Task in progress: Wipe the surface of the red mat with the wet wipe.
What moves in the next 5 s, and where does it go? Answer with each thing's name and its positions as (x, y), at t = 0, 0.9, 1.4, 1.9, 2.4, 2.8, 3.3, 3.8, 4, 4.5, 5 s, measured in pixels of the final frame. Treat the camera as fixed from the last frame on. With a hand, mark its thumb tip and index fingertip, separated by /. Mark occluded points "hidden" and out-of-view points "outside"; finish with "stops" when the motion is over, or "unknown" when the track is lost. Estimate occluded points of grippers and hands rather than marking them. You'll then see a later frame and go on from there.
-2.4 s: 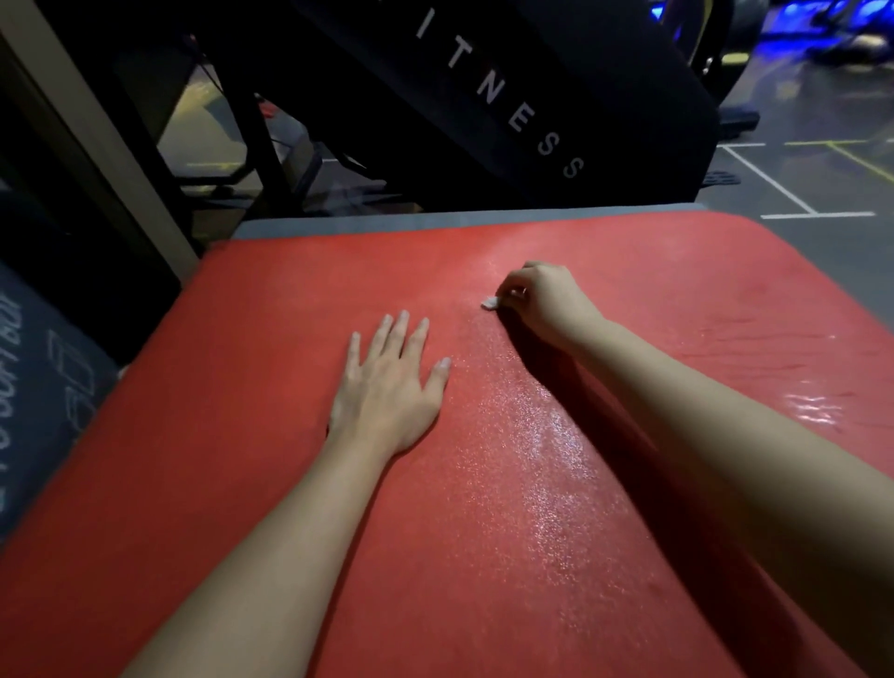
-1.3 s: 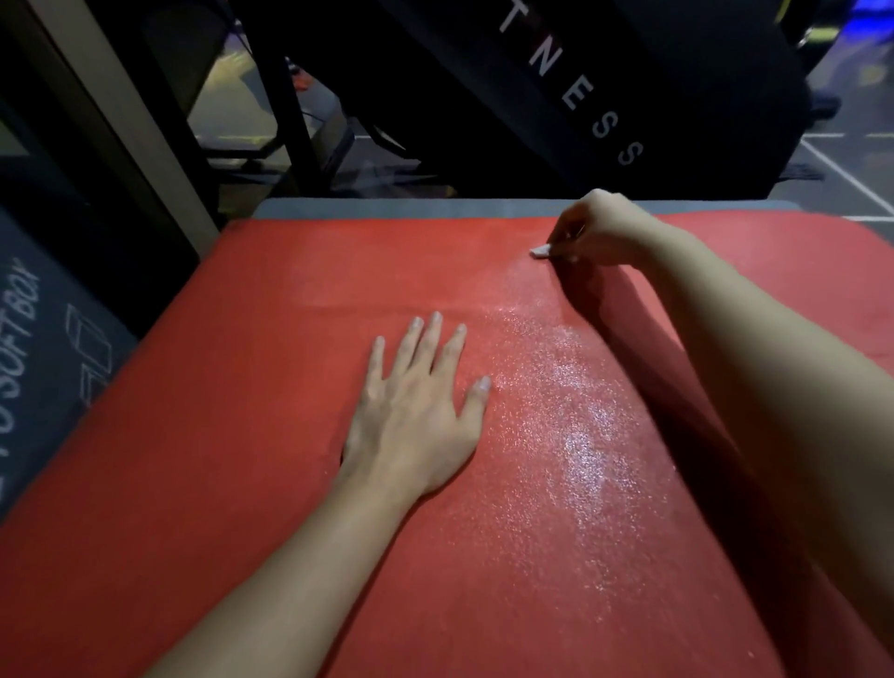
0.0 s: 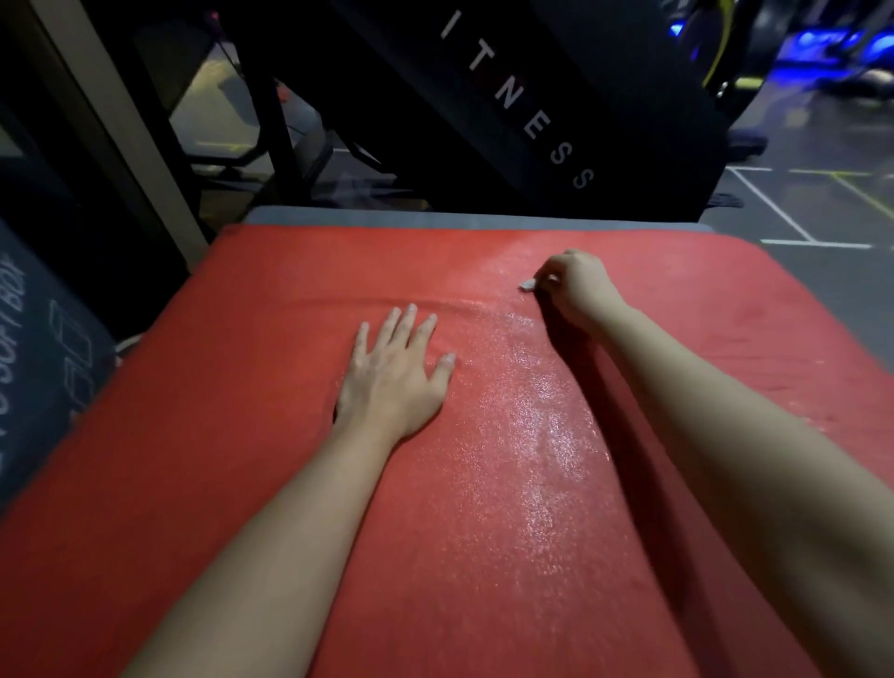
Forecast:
small white wet wipe: (528, 285) (587, 467) (627, 607) outside (703, 677) (659, 550) (611, 426) (580, 353) (554, 302) (542, 270) (525, 249)
left hand: (449, 350)/(429, 308) (449, 354)/(427, 315) (479, 476)/(452, 419) (483, 490)/(451, 427) (482, 490)/(453, 427) (483, 492)/(456, 433) (473, 357)/(458, 317) (478, 358)/(466, 314) stops
right hand: (538, 284)/(539, 282) (588, 470)/(600, 467) (637, 610)/(641, 593) outside outside/(718, 668) (665, 559)/(671, 539) (609, 426)/(623, 423) (590, 358)/(591, 358) (573, 308)/(562, 309) (563, 278)/(550, 278) (520, 250)/(535, 253)

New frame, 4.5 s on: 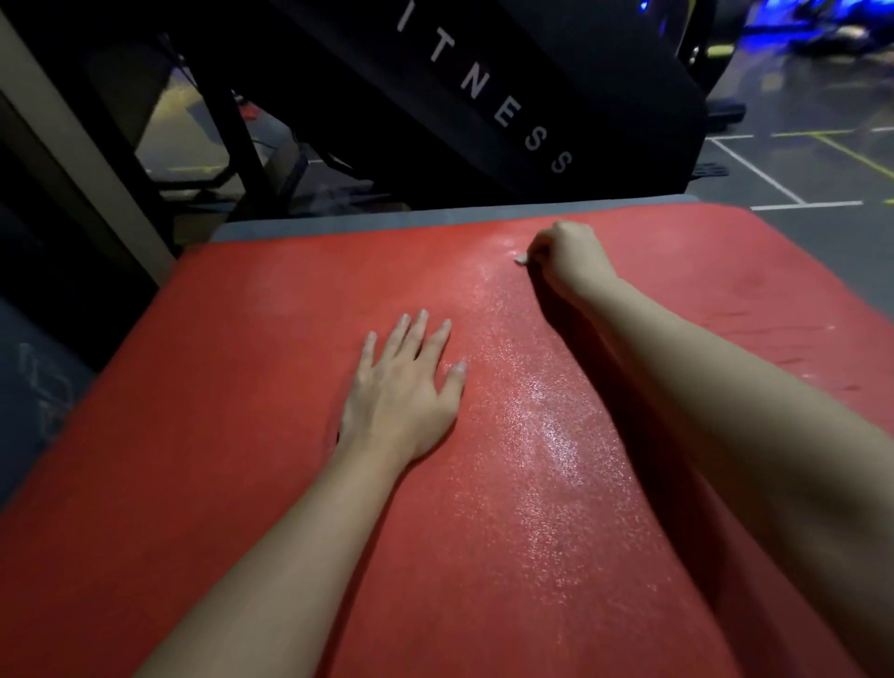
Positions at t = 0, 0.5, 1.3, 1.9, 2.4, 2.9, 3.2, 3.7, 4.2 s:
small white wet wipe: (522, 259) (503, 239) (537, 242) (557, 276) (591, 334) (661, 437) (743, 596) outside outside
red exercise mat: (566, 412) (566, 412) (566, 412) (566, 412) (566, 412) (566, 412) (566, 412) (566, 412) (620, 388)
left hand: (460, 359)/(445, 310) (460, 357)/(444, 308) (462, 357)/(444, 308) (460, 354)/(445, 309) (456, 357)/(442, 315) (459, 367)/(433, 347) (471, 474)/(459, 429) outside/(567, 626) outside
right hand: (545, 265)/(532, 266) (497, 240)/(514, 241) (539, 246)/(545, 240) (576, 274)/(570, 269) (615, 338)/(606, 333) (676, 438)/(678, 434) (755, 602)/(759, 587) outside outside

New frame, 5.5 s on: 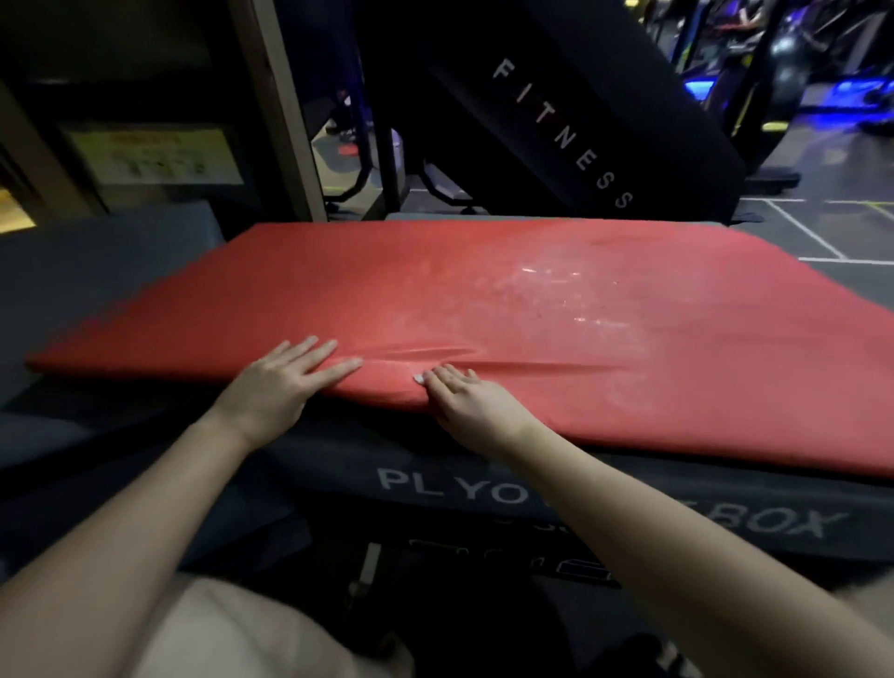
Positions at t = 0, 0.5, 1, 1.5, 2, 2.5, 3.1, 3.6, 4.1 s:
small white wet wipe: (420, 379) (437, 402) (468, 393) (398, 411) (412, 414) (418, 265) (448, 225) (453, 233) (448, 251)
red exercise mat: (573, 315) (574, 319) (577, 325) (582, 331) stops
left hand: (276, 403)/(349, 365) (407, 438)/(421, 382) (366, 395)/(437, 373) (356, 437)/(363, 398) (402, 412)/(400, 407) (411, 265)/(407, 267) (444, 225)/(444, 227) (447, 234)/(453, 231) (445, 245)/(448, 245)
right hand: (449, 404)/(433, 369) (442, 403)/(443, 398) (482, 401)/(482, 395) (408, 409)/(409, 402) (437, 389)/(431, 375) (484, 298)/(483, 281) (485, 295)/(484, 269) stops

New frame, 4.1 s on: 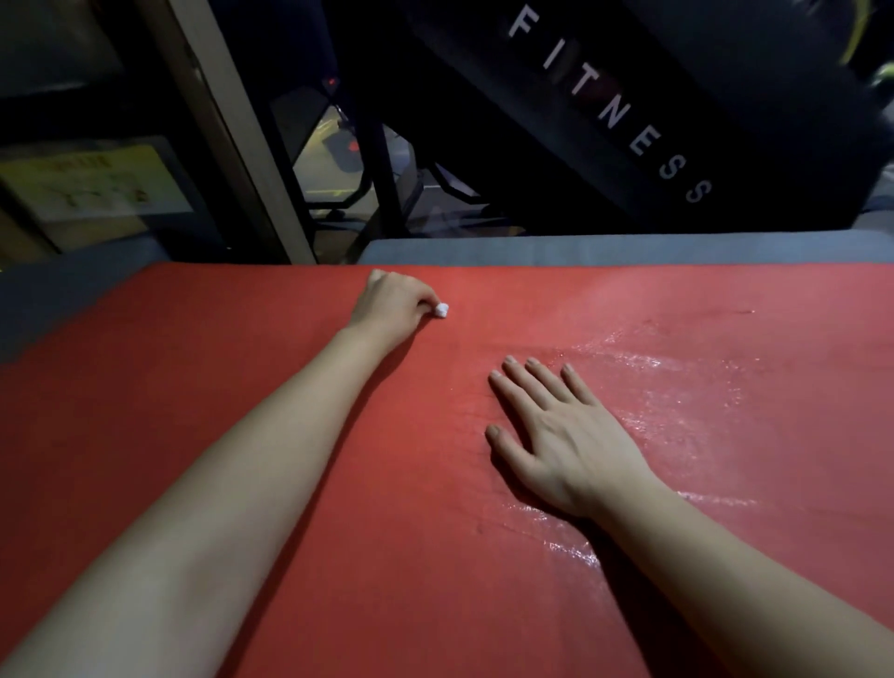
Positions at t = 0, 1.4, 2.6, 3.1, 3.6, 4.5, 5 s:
small white wet wipe: (441, 310) (399, 430) outside outside outside (427, 462) (454, 364)
left hand: (436, 302)/(442, 300) (378, 426)/(396, 428) outside outside outside (420, 460)/(428, 457) (449, 363)/(457, 360)
right hand: (493, 425)/(495, 364) (509, 567)/(532, 474) (523, 562)/(533, 489) (527, 569)/(532, 496) (527, 576)/(535, 499) (542, 440)/(557, 422) (539, 407)/(540, 356)

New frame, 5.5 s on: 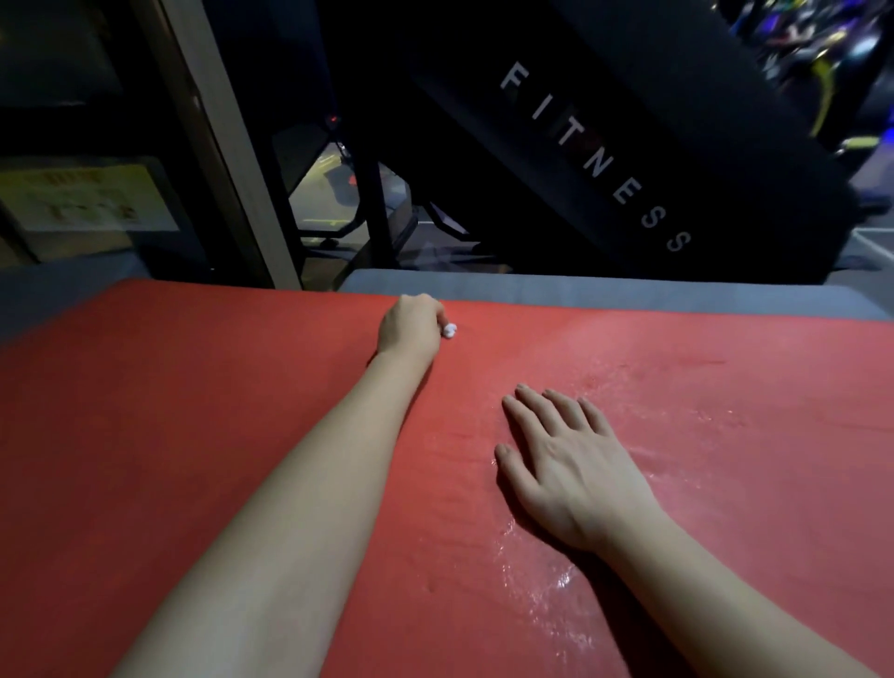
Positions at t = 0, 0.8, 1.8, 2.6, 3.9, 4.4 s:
small white wet wipe: (450, 330) (467, 306) (460, 353) (456, 378) (420, 516) (405, 577)
left hand: (437, 328)/(449, 328) (461, 303)/(467, 302) (448, 343)/(459, 345) (442, 371)/(455, 374) (412, 504)/(418, 499) (394, 573)/(402, 564)
right hand: (502, 444)/(508, 393) (501, 440)/(507, 383) (502, 442)/(509, 386) (504, 441)/(511, 386) (507, 574)/(513, 509) (491, 677)/(518, 564)

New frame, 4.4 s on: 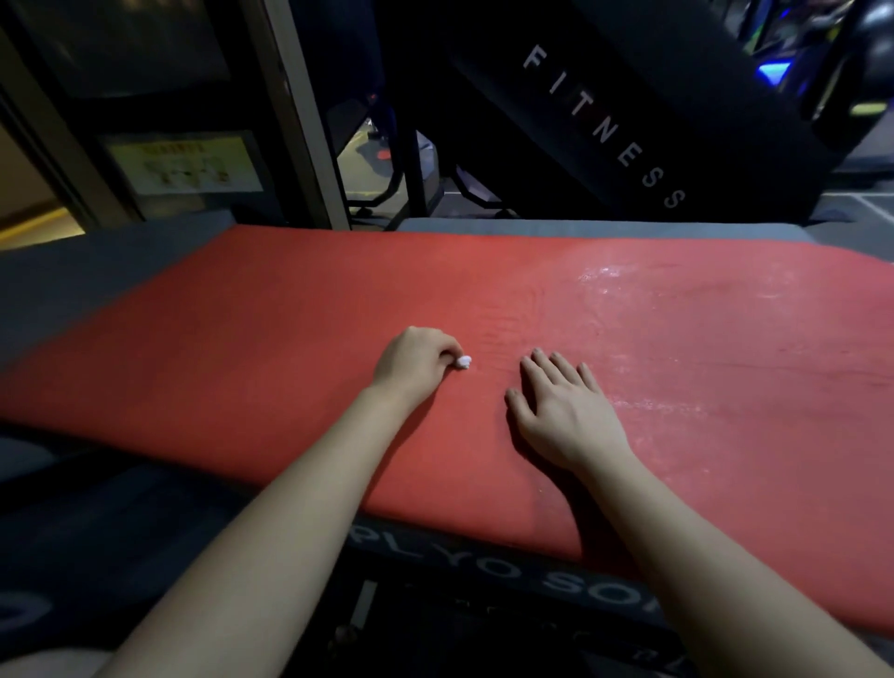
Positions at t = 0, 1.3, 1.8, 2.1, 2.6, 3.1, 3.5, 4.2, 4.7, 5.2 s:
small white wet wipe: (464, 362) (419, 493) (449, 489) (474, 405) (491, 358) (501, 333) (495, 330) (508, 283) (509, 257) (515, 241)
left hand: (458, 357)/(462, 358) (404, 489)/(414, 490) (440, 486)/(445, 486) (475, 403)/(472, 401) (487, 355)/(492, 352) (494, 325)/(501, 325) (494, 324)/(494, 324) (504, 274)/(508, 276) (501, 251)/(508, 253) (509, 237)/(515, 237)
right hand: (512, 390)/(527, 353) (526, 398)/(514, 377) (527, 403)/(517, 379) (529, 404)/(517, 378) (532, 403)/(545, 374) (550, 386)/(565, 402) (554, 337)/(553, 312) (551, 313)/(562, 282) stops

